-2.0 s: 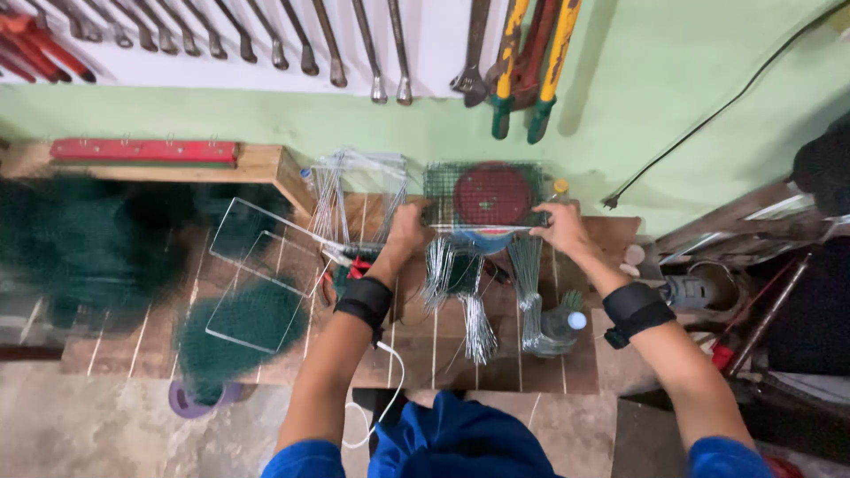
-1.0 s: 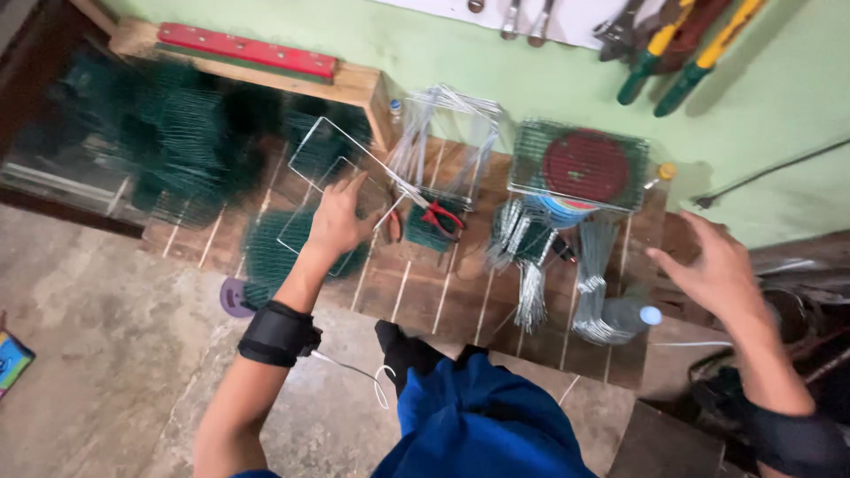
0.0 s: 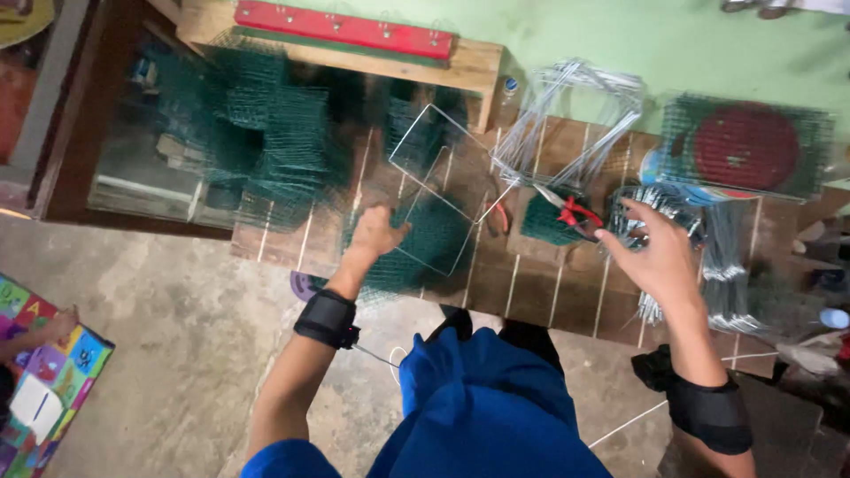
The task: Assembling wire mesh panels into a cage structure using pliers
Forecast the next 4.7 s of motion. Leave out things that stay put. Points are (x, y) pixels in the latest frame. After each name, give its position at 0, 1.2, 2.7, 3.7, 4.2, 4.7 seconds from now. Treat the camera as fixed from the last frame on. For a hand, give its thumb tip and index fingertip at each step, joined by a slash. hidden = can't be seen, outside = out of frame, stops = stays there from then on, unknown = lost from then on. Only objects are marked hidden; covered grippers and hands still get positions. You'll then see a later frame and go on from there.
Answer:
rectangular silver wire frame: (442, 212) (442, 212) (442, 212) (359, 178) (345, 139) (355, 154)
left hand: (409, 225)/(393, 209) (249, 216)/(230, 194) (263, 135)/(250, 107) (323, 207)/(335, 182) (314, 197)/(314, 171) (319, 182)/(304, 157)
right hand: (604, 234)/(633, 197) (599, 114)/(611, 93) (384, 127)/(390, 102) (377, 220)/(389, 181) (378, 206)/(403, 158) (423, 183)/(419, 177)

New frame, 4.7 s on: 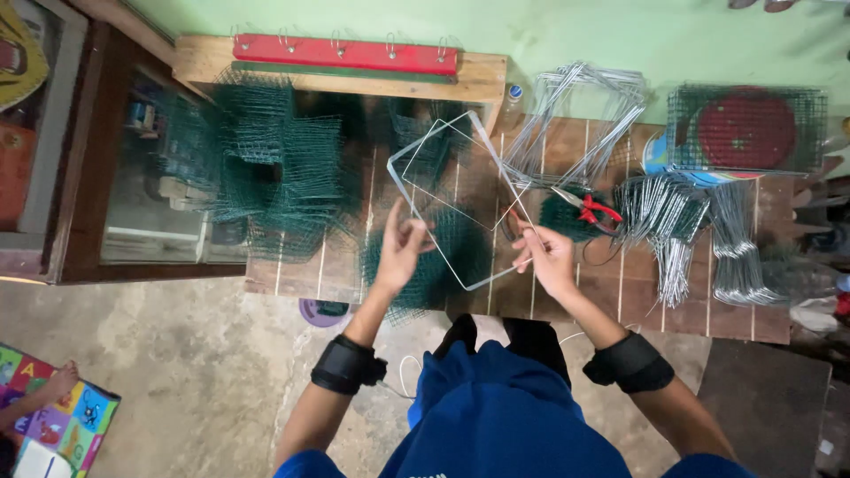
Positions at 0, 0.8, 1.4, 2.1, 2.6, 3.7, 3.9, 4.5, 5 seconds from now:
rectangular silver wire frame: (461, 199) (485, 225) (511, 207) (521, 171) (563, 155) (581, 206) (562, 203) (539, 191) (550, 197)
green wire mesh sheet: hidden hidden (424, 263) (442, 197) (527, 139) (424, 248) stops
left hand: (421, 228)/(401, 199) (405, 239)/(406, 229) (405, 244)/(394, 223) (398, 244)/(386, 208) (440, 234)/(421, 180) (399, 255)/(382, 233) (390, 265)/(364, 236) (385, 267)/(362, 240) (382, 250)/(364, 241)
right hand: (530, 231)/(521, 222) (534, 283)/(565, 207) (560, 257)/(564, 220) (595, 222)/(594, 190) (655, 207)/(659, 181) (663, 247)/(660, 231) (647, 241)/(643, 227) (624, 223)/(620, 210) (635, 232)/(630, 219)

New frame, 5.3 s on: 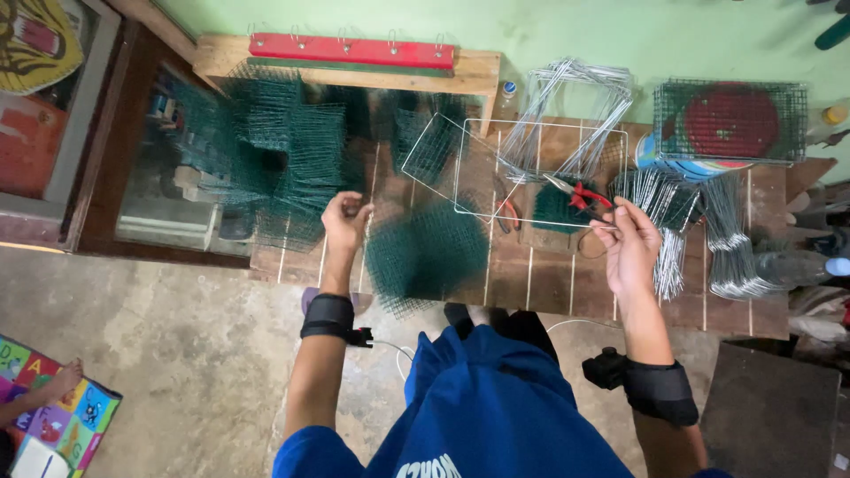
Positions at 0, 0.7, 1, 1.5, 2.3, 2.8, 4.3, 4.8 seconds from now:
rectangular silver wire frame: (539, 174) (525, 194) (531, 171) (526, 165) (592, 118) (622, 170) (656, 131) (655, 127)
green wire mesh sheet: (418, 219) (432, 215) (475, 206) (515, 182) (587, 124) (623, 167) (652, 127) (653, 123)
left hand: (372, 206)/(358, 196) (375, 173)/(355, 143) (415, 158)/(402, 137) (437, 160)/(433, 116) (552, 187)/(519, 121) (602, 243)/(568, 162) (651, 219)/(627, 167) (656, 221)/(628, 168)
right hand: (622, 211)/(617, 199) (621, 200)/(609, 193) (628, 197)/(619, 187) (625, 204)/(616, 186) (677, 196)/(693, 158) (720, 237)/(740, 199) (685, 235)/(725, 202) (690, 227)/(719, 210)

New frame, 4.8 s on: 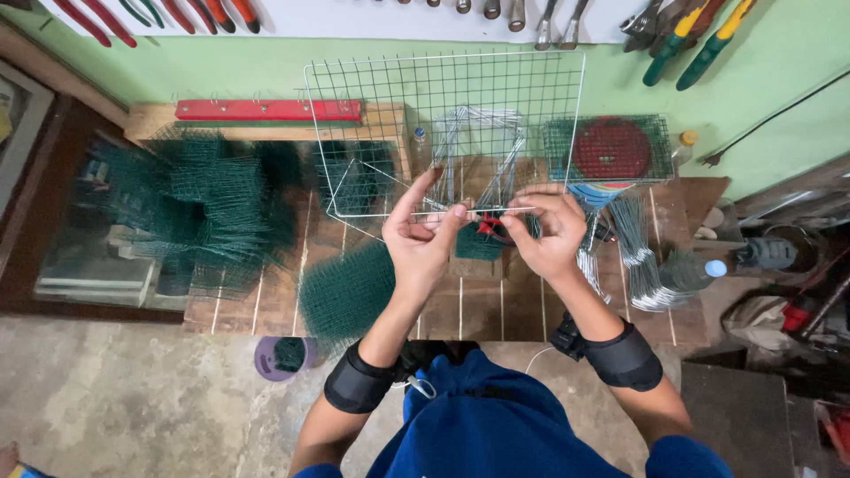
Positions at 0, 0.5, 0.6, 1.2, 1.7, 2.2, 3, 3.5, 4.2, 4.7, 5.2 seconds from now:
rectangular silver wire frame: (446, 135) (456, 141) (459, 141) (463, 141) (472, 160) (446, 158) (362, 144) (340, 143) (331, 140) (329, 134) (336, 143)
green wire mesh sheet: (444, 133) (454, 137) (456, 138) (462, 137) (472, 157) (446, 157) (364, 141) (342, 139) (333, 137) (331, 130) (340, 139)
red-handled long-nose pliers: (489, 226) (489, 226) (489, 226) (489, 226) (489, 226) (489, 226) (477, 225) (508, 225) (473, 240) (455, 240) (443, 231)
left hand: (458, 211)/(432, 171) (468, 214)/(444, 174) (470, 213)/(447, 174) (473, 213)/(449, 176) (475, 221)/(460, 192) (463, 220)/(438, 187) (388, 204)/(331, 170) (366, 201)/(308, 170) (351, 203)/(296, 169) (358, 203)/(296, 170) (364, 211)/(299, 175)
right hand: (507, 218)/(522, 199) (516, 219)/(534, 203) (517, 217)/(539, 206) (522, 216)/(537, 201) (525, 213)/(543, 208) (511, 212)/(523, 198) (481, 244)/(477, 214) (512, 239)/(505, 208) (438, 243)/(450, 237) (421, 254)/(423, 229) (427, 238)/(424, 223)

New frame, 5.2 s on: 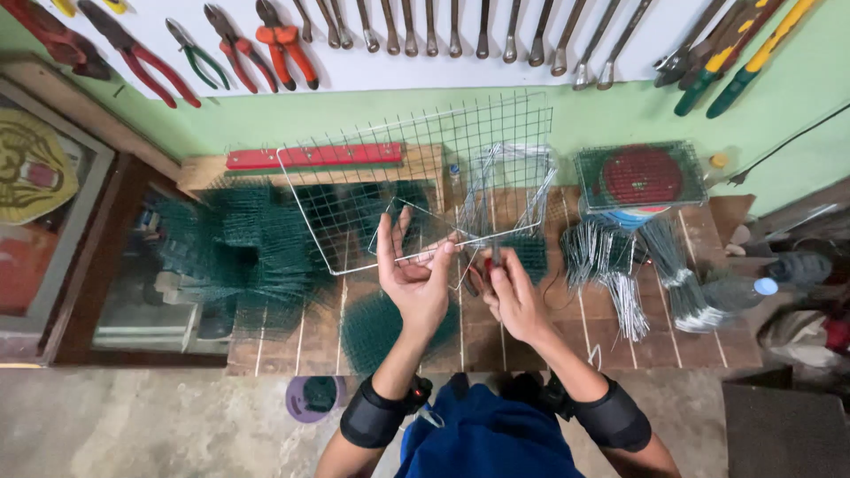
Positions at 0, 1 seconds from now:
rectangular silver wire frame: (418, 183) (440, 217)
green wire mesh sheet: (422, 179) (443, 214)
left hand: (444, 246)/(382, 214) (443, 257)/(404, 237)
right hand: (493, 271)/(488, 256) (491, 270)/(483, 285)

